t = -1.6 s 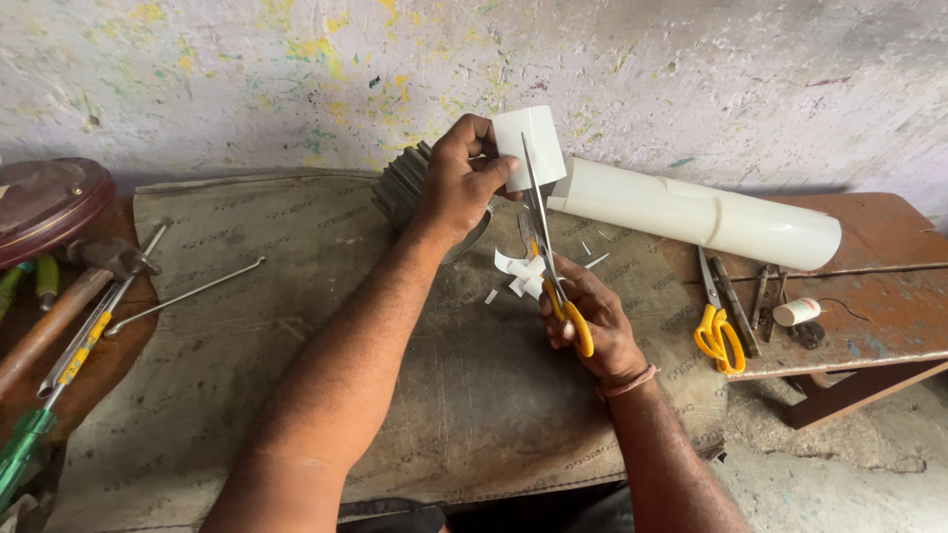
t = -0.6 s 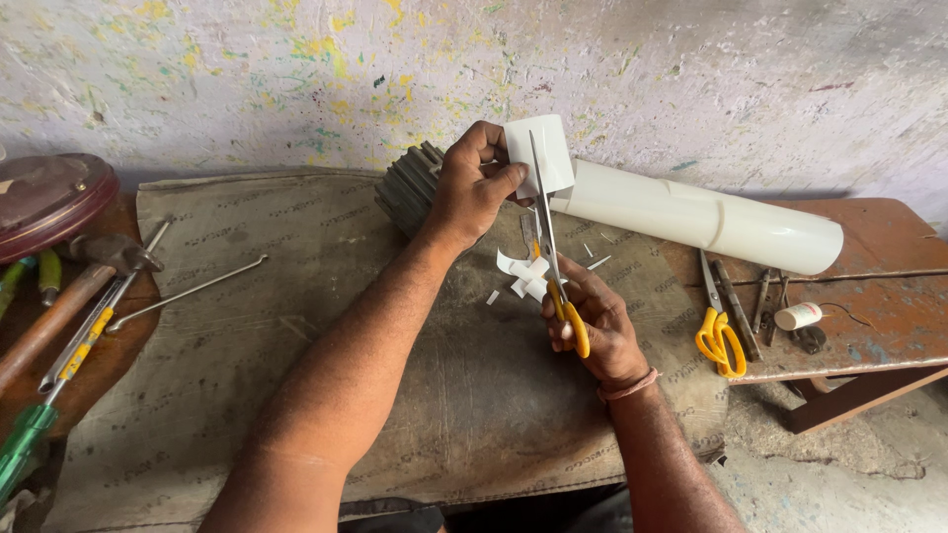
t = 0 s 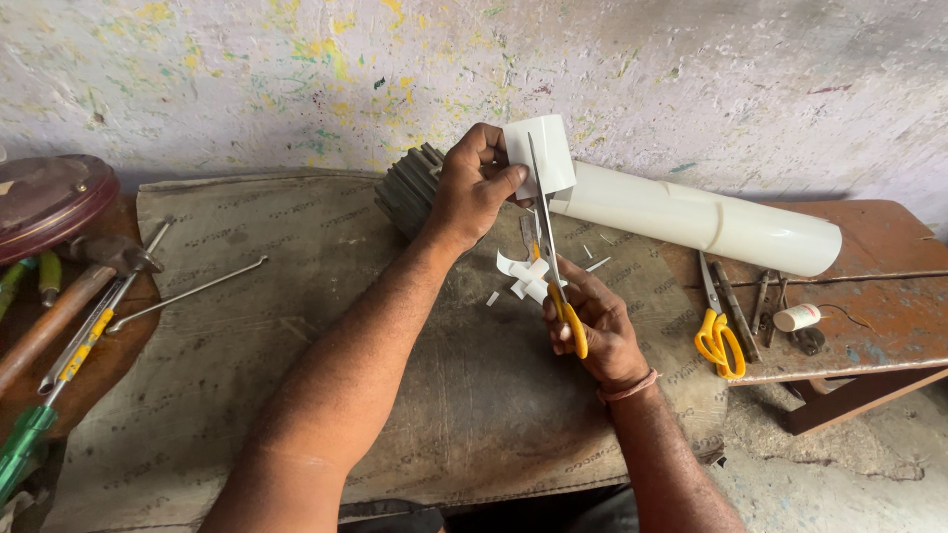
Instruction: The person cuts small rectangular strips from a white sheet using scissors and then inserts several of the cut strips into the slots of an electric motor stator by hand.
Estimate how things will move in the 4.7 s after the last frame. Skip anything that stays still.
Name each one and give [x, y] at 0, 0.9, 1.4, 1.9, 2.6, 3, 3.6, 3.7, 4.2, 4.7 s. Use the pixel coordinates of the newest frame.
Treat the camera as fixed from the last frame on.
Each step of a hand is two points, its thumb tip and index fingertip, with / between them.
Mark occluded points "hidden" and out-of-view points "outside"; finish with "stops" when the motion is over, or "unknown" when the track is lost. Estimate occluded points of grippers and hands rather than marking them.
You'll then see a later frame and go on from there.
large yellow-handled scissors: [552, 271] [562, 270] [551, 272] [550, 273] [616, 254] [554, 273] [551, 268] stops
curled white sheet piece: [539, 154] [553, 169] [547, 176] [557, 174] [503, 158] [481, 120] [525, 147] [535, 147] [542, 155] [544, 153]
left hand: [521, 169]/[516, 151] [536, 183]/[532, 157] [516, 169]/[511, 169] [516, 170]/[509, 169] [558, 229]/[540, 205] [471, 121]/[451, 95] [512, 158]/[507, 140] [515, 164]/[509, 147] [524, 172]/[518, 135] [525, 172]/[520, 136]
right hand: [556, 328]/[551, 262] [562, 327]/[561, 258] [558, 332]/[552, 266] [558, 330]/[552, 267] [606, 289]/[619, 242] [578, 333]/[557, 269] [574, 328]/[551, 259] [572, 330]/[549, 260] [556, 322]/[552, 255] [555, 321]/[552, 254]

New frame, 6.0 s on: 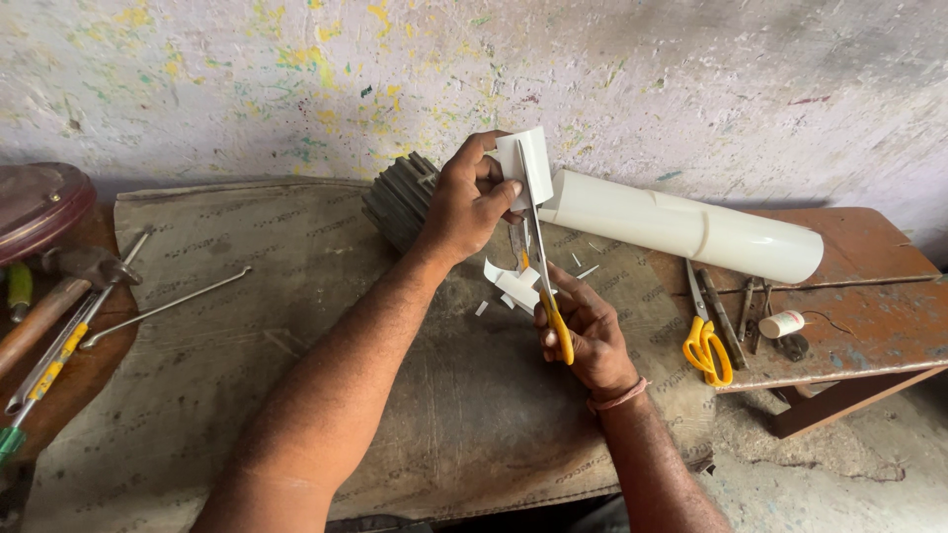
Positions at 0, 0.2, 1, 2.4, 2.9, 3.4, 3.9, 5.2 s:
large yellow-handled scissors: [544, 277] [544, 276] [552, 277] [596, 295] [624, 317] [631, 335] stops
curled white sheet piece: [527, 167] [533, 166] [547, 177] [549, 284] stops
small white rectangular strip: hidden hidden hidden [469, 259] [479, 333] [485, 372] [493, 376] [534, 398]
left hand: [514, 185]/[509, 139] [515, 185]/[511, 132] [533, 197]/[528, 143] [475, 269]/[469, 262] [470, 341]/[469, 319] [467, 351]/[480, 329] [475, 342]/[486, 327] [521, 362]/[528, 330]
right hand: [546, 334]/[546, 269] [545, 335]/[546, 268] [552, 331]/[555, 264] [577, 332]/[592, 289] [620, 334]/[621, 320] [548, 332]/[579, 320] [553, 353]/[556, 343] [535, 376]/[535, 363]

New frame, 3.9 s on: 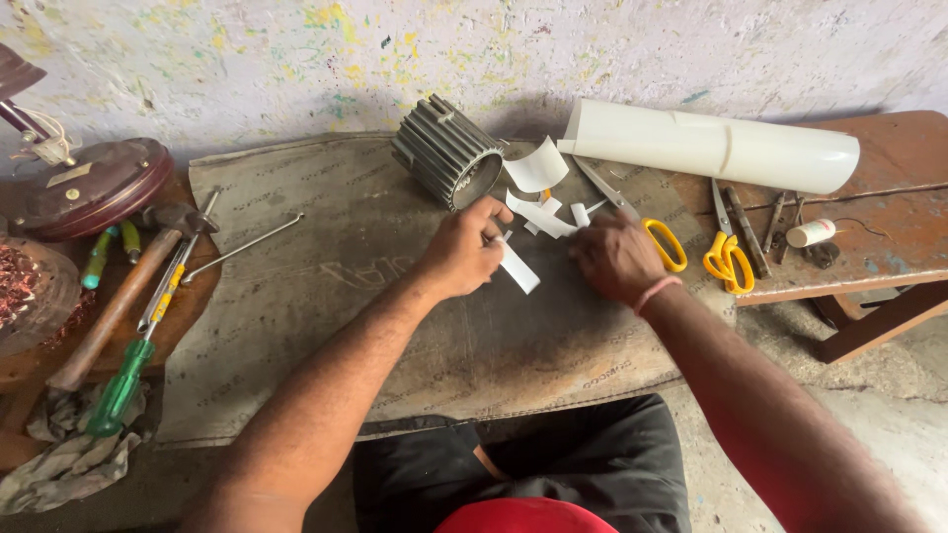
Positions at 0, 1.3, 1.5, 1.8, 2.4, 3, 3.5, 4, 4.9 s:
smaller yellow-handled scissors: [726, 237] [726, 237] [726, 237] [726, 237] [721, 242] [680, 295] [676, 292] [665, 295] [656, 297]
small white rectangular strip: [515, 266] [556, 290] [555, 290] [555, 290] [555, 284] [557, 285] [569, 277] [560, 271] [558, 261]
left hand: [498, 238]/[507, 225] [543, 261]/[547, 231] [542, 264]/[547, 241] [547, 265]/[550, 246] [533, 276]/[545, 263] [552, 287]/[542, 224] [545, 289]/[547, 212] [566, 283]/[545, 215] [546, 284]/[523, 212]
right hand: [572, 251]/[574, 243] [556, 271]/[555, 261] [558, 273]/[553, 264] [558, 270]/[555, 267] [706, 219]/[711, 212] [645, 237]/[641, 228] [579, 268]/[590, 267] [571, 272]/[581, 274] [572, 287]/[555, 268]

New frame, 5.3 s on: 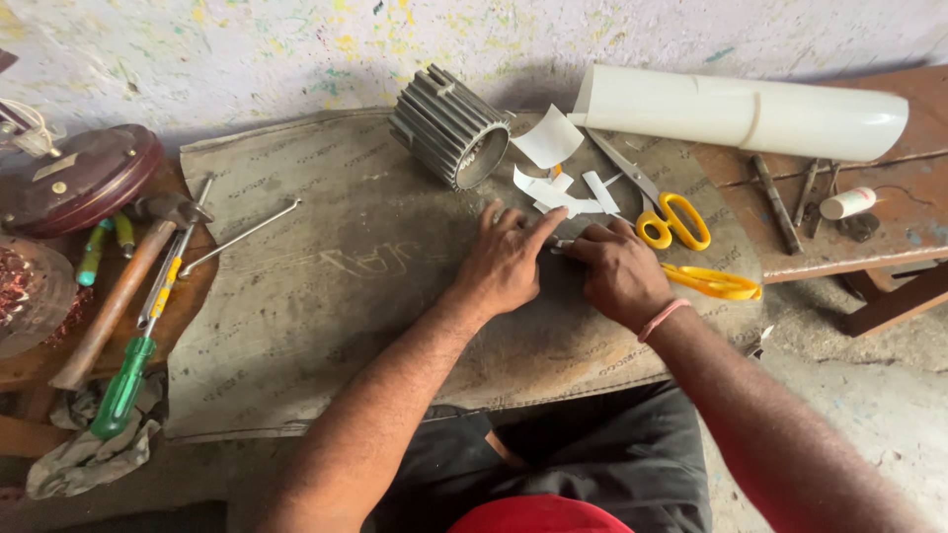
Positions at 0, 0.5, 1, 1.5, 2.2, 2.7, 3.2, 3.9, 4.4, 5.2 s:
smaller yellow-handled scissors: [670, 271] [679, 273] [665, 244] stops
small white rectangular strip: [563, 246] [566, 246] [573, 233] [549, 239] [545, 236] [462, 157] hidden hidden hidden hidden
grey finned motor stator: [450, 129] [450, 129] [450, 129] [450, 129] [453, 132] [441, 119] [430, 114] stops
left hand: [526, 257]/[561, 206] [539, 249]/[556, 211] [546, 238]/[551, 229] [493, 202]/[427, 122] [451, 157]/[444, 80] [440, 124]/[401, 56] [435, 132]/[411, 65] stops
right hand: [593, 268]/[561, 249] [599, 277]/[568, 260] [591, 266]/[571, 260] [568, 241]/[568, 239] [569, 247]/[560, 238] [483, 175]/[469, 169] [452, 171]/[437, 145] [448, 166]/[442, 148] [455, 183]/[442, 148] [478, 171]/[457, 144]

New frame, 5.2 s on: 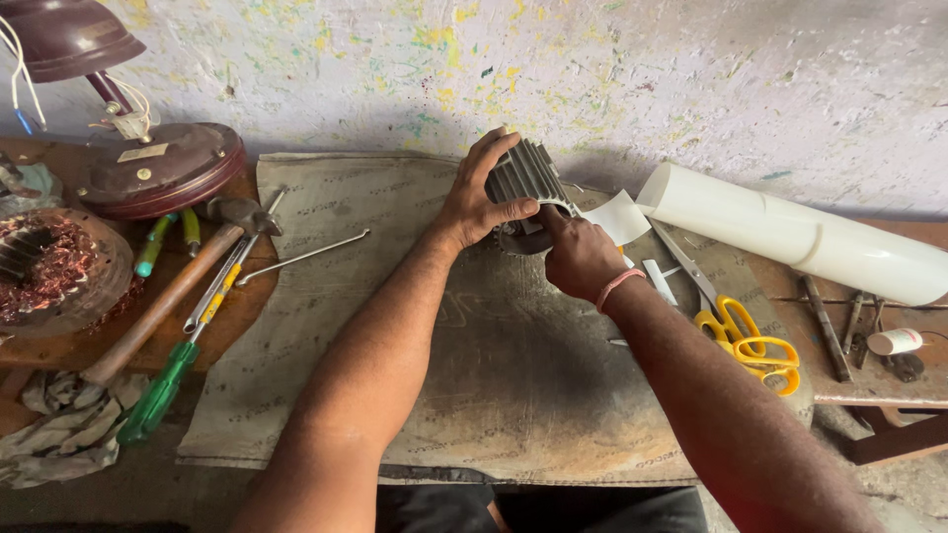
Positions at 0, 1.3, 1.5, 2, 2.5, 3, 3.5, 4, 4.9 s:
large yellow-handled scissors: [707, 292] [707, 292] [707, 292] [707, 292] [707, 292] [707, 292] [716, 290] [726, 320] [642, 311]
smaller yellow-handled scissors: [733, 352] [733, 352] [733, 352] [733, 352] [733, 352] [787, 346] [852, 364] stops
small white rectangular strip: hidden hidden hidden [554, 248] [640, 314] [566, 310] [578, 297] [561, 291] [628, 187]
grey finned motor stator: [527, 191] [536, 192] [539, 190] [546, 199] [559, 226] stops
left hand: [533, 212]/[515, 138] [541, 217]/[521, 139] [541, 217]/[521, 141] [548, 230]/[529, 143] [634, 321]/[636, 312] [572, 298]/[574, 304] [574, 300]/[575, 295] [564, 289]/[566, 292] [627, 184]/[621, 190]
right hand: [561, 249]/[544, 218] [543, 241]/[536, 221] [534, 242]/[530, 220] [568, 268]/[570, 260] [651, 321]/[661, 302] [777, 337]/[763, 325] [745, 324]/[739, 299] [730, 343]/[733, 320] [653, 383]/[644, 319]

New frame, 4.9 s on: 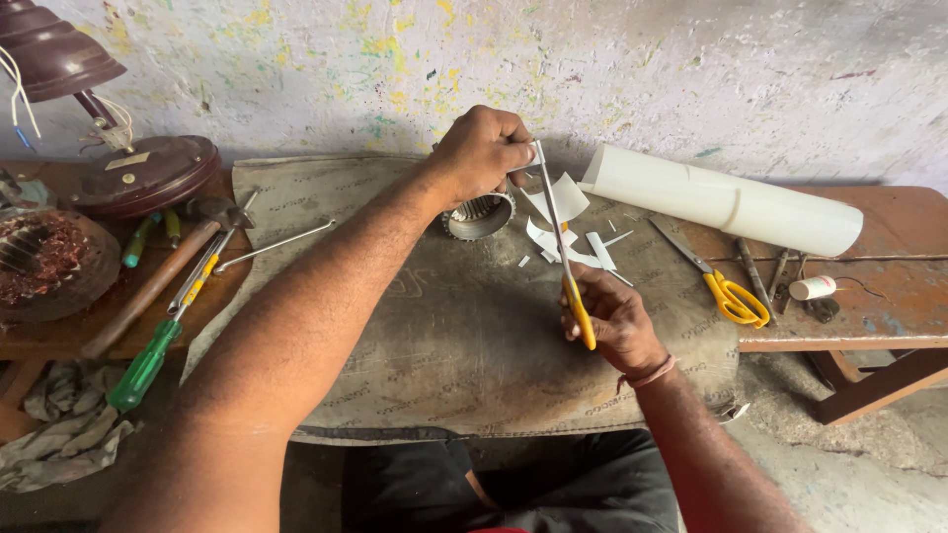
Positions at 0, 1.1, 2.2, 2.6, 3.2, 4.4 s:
large yellow-handled scissors: [566, 266] [568, 268] [643, 267] [659, 268] stops
small white rectangular strip: [535, 154] [541, 154] [524, 222] [545, 288] [561, 315] [564, 320]
left hand: [533, 151]/[530, 157] [538, 150]/[539, 158] [521, 231]/[539, 211] [549, 268]/[544, 264] [558, 292]/[556, 263] [561, 301]/[562, 282]
right hand: [575, 325]/[567, 272] [579, 321]/[567, 273] [647, 298]/[655, 271] [665, 297]/[664, 284] [566, 303]/[565, 288] [569, 307]/[564, 302]

